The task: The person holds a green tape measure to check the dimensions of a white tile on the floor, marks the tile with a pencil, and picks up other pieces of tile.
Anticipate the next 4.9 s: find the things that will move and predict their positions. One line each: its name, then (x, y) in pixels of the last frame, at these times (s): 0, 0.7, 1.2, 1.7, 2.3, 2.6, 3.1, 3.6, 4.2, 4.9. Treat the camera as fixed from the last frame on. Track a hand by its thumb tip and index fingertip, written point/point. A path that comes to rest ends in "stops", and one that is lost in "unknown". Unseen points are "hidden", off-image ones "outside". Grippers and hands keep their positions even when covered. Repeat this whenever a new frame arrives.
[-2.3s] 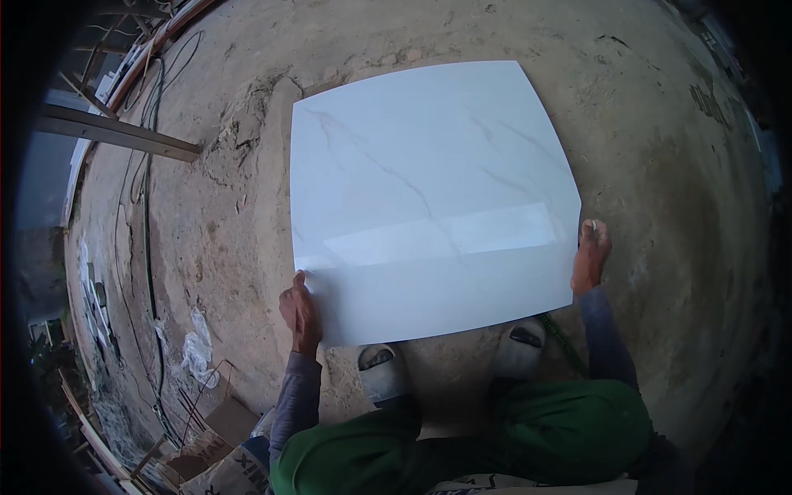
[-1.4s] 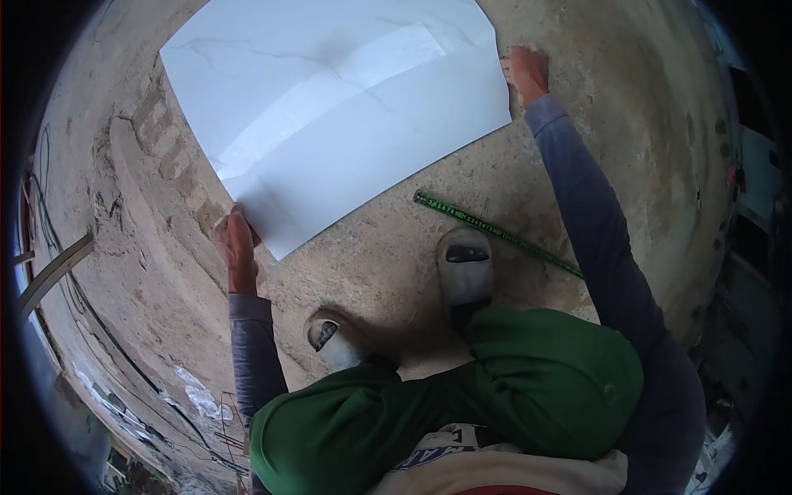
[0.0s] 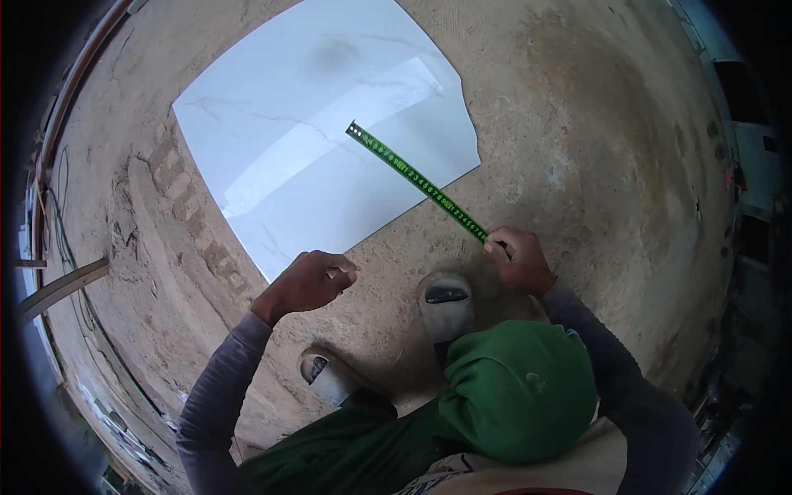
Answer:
green tape measure strip: (464, 219) (158, 139) (141, 276) (270, 229) (369, 203) (392, 189) (414, 175) (418, 181) (420, 180) (375, 380)
left hand: (350, 276)/(348, 269) (162, 180)/(196, 177) (157, 268)/(183, 253) (188, 243)/(199, 207) (270, 287)/(268, 284) (269, 278)/(269, 285) (262, 280)/(264, 287) (261, 282)/(262, 291) (264, 283)/(265, 293) (194, 384)/(207, 381)

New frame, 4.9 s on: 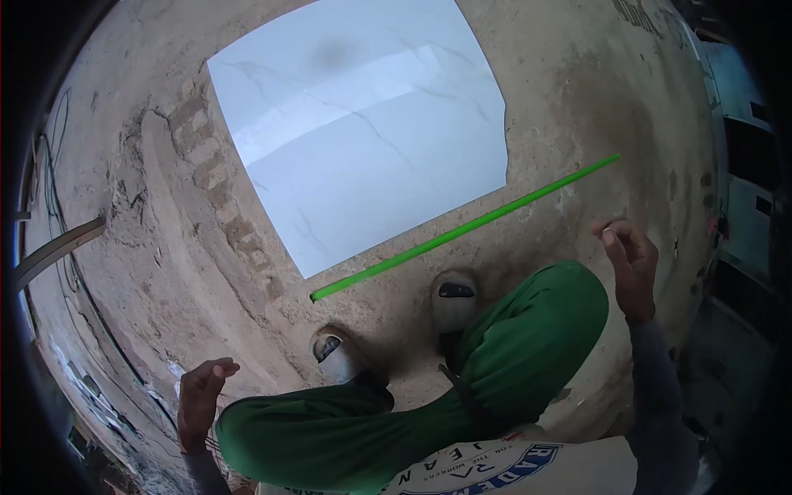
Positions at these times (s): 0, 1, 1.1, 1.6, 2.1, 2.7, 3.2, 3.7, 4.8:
left hand: (226, 368)/(233, 362) outside outside unknown
right hand: (606, 234)/(601, 238) outside (573, 429)/(584, 422) (678, 408)/(680, 382) outside outside outside outside (625, 491)/(627, 493)

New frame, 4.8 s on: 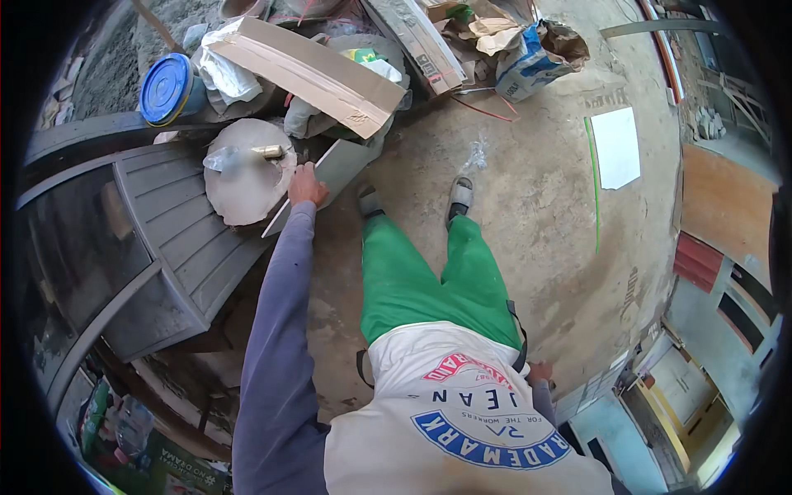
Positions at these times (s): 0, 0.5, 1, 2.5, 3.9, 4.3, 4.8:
white marble tile piece: (337, 171) (329, 202) (322, 275) (653, 145) (610, 188) stops
left hand: (324, 184)/(316, 168) (324, 224)/(319, 219) (339, 346)/(333, 336) (680, 166)/(677, 155) (660, 197)/(653, 193) (644, 192)/(639, 191) (631, 196)/(627, 195)
right hand: (538, 356)/(541, 359) (479, 389)/(478, 394) (464, 362)/(463, 366) (646, 258)/(640, 257) (626, 238)/(621, 240) (633, 225)/(628, 226) (632, 221)/(628, 223)

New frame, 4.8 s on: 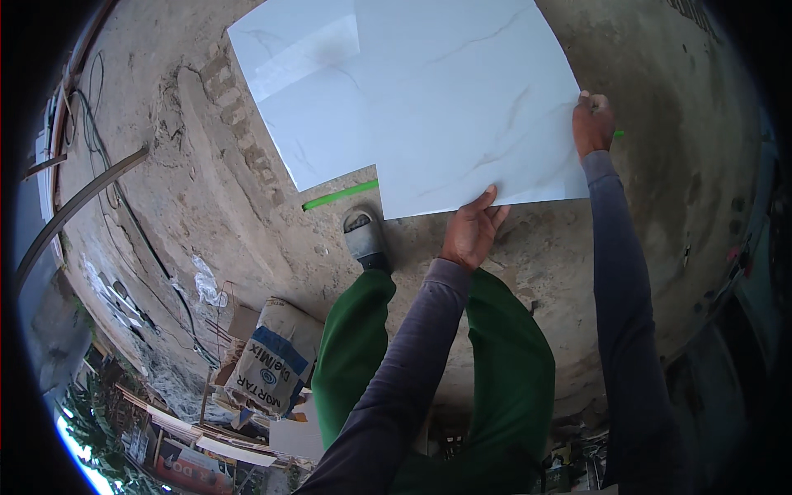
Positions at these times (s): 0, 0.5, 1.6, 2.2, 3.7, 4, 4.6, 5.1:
white marble tile piece: (470, 99) (464, 102) (458, 89) (466, 85) (475, 104) (474, 115) (463, 111) (459, 75)
left hand: (491, 190)/(490, 178) (491, 174)/(496, 175) (470, 133)/(480, 134) (460, 125)/(457, 124) (429, 96)/(409, 79) (429, 100)/(410, 85) (422, 99)/(408, 83) (422, 101)/(408, 84)
right hand: (583, 93)/(583, 104) (569, 96)/(572, 105) (551, 58)/(558, 64) (552, 58)/(558, 62) (571, 52)/(574, 54) (561, 53)/(573, 54) (549, 56)/(561, 60) (550, 64)/(556, 65)

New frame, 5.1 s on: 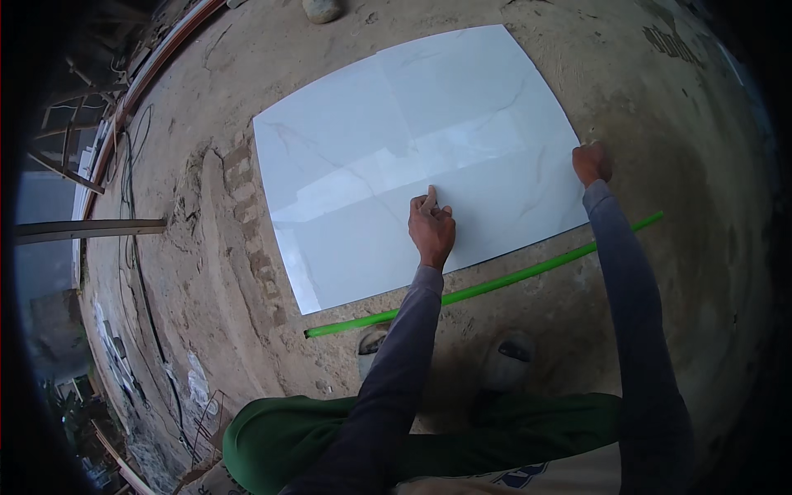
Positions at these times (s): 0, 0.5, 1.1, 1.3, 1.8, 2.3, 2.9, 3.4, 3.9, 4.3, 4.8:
green tape measure strip: (501, 282) (501, 282) (511, 293) (511, 304) (449, 287) (399, 288) (130, 323) (368, 241) (300, 315) (318, 302) (300, 307)
white marble tile piece: (485, 146) (521, 187) stops
left hand: (448, 210)/(432, 190) (441, 200)/(430, 182) (352, 228)/(355, 217) (379, 359)/(362, 367) (362, 250)/(379, 253) (257, 251)/(267, 244) unknown
right hand: (580, 150)/(586, 151) (551, 202)/(558, 209) (524, 300)/(528, 296) (521, 311)/(528, 306) (474, 295)/(478, 294) (464, 314)/(467, 305) (441, 284)/(447, 284) (462, 308)/(476, 308) (517, 227)/(520, 227) (473, 243)/(474, 240) (428, 272)/(428, 268)

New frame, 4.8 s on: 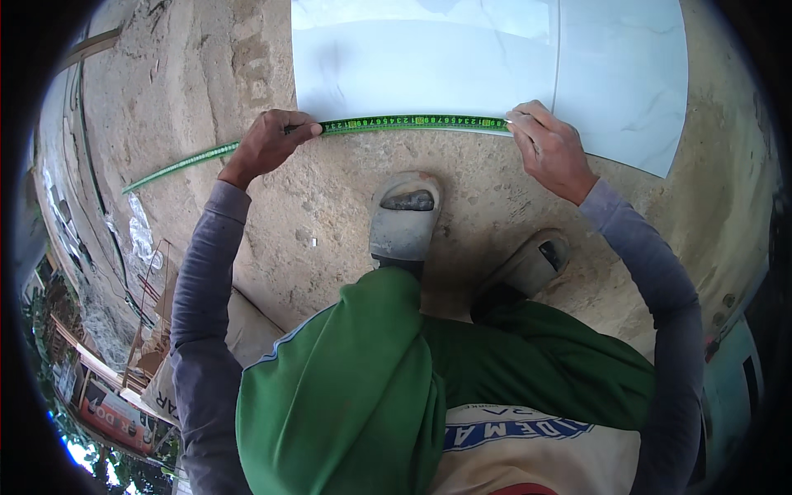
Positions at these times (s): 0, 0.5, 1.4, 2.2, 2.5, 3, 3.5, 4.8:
green tape measure strip: (332, 126) (257, 139) (262, 146) (234, 158) (247, 142) (423, 163) stops
white marble tile piece: (621, 80) (621, 80) (621, 80) (621, 80) (621, 80) (603, 87) (598, 66) (632, 107)
left hand: (317, 126)/(310, 127) (275, 130)/(272, 128) (296, 120)/(293, 117) (243, 133)/(245, 127) (251, 125)/(249, 120) (278, 122)/(283, 106) (520, 125)/(515, 91) (577, 135)/(579, 108)
right hand: (515, 130)/(514, 123) (517, 121)/(519, 116) (516, 120)/(518, 118) (517, 121)/(519, 119) (524, 122)/(526, 122) (662, 138)/(659, 142) (665, 145)/(660, 144) (691, 159)/(686, 163)

